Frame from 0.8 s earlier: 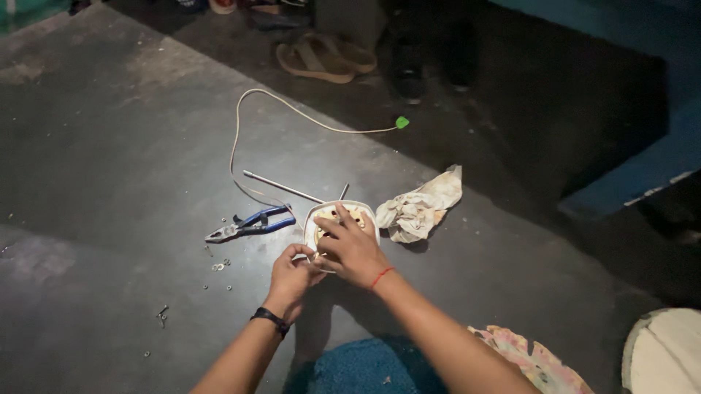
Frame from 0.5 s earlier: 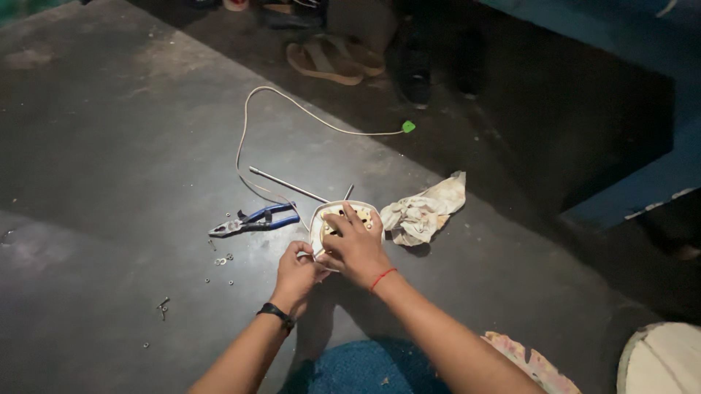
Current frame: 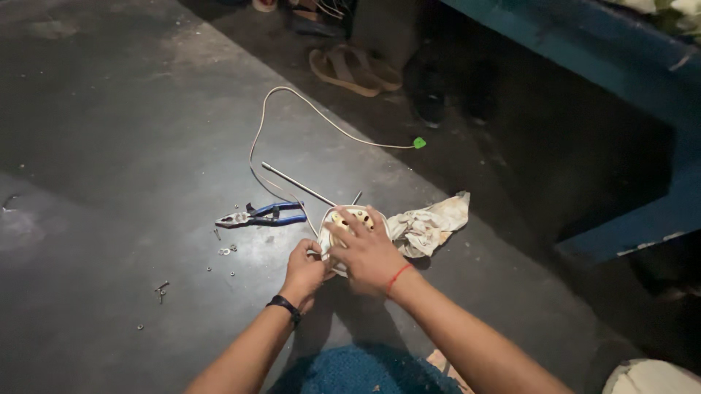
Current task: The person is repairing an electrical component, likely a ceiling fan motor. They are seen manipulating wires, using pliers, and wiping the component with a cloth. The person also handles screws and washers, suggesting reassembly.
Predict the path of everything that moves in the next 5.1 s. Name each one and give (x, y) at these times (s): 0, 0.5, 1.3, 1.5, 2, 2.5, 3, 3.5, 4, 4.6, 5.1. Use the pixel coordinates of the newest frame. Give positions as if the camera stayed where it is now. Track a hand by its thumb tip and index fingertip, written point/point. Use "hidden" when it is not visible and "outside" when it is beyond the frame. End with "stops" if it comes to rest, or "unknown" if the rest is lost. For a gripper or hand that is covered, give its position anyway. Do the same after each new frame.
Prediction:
right hand: (350, 270)/(336, 254) (350, 269)/(331, 253) (344, 267)/(331, 252) (346, 268)/(331, 250) (345, 264)/(335, 249) (347, 261)/(333, 247) (343, 256)/(342, 247) (337, 254)/(343, 245) stops

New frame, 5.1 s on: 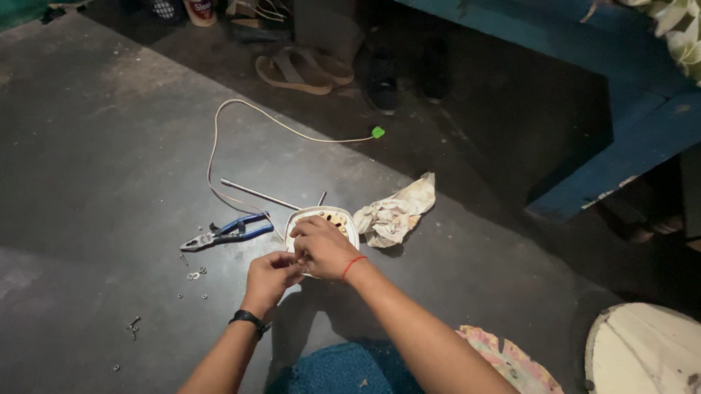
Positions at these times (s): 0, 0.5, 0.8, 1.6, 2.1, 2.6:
right hand: (303, 262)/(305, 259) (302, 264)/(302, 259) (303, 266)/(299, 261) (299, 268)/(305, 261) (293, 267)/(304, 264) (289, 266)/(302, 262)

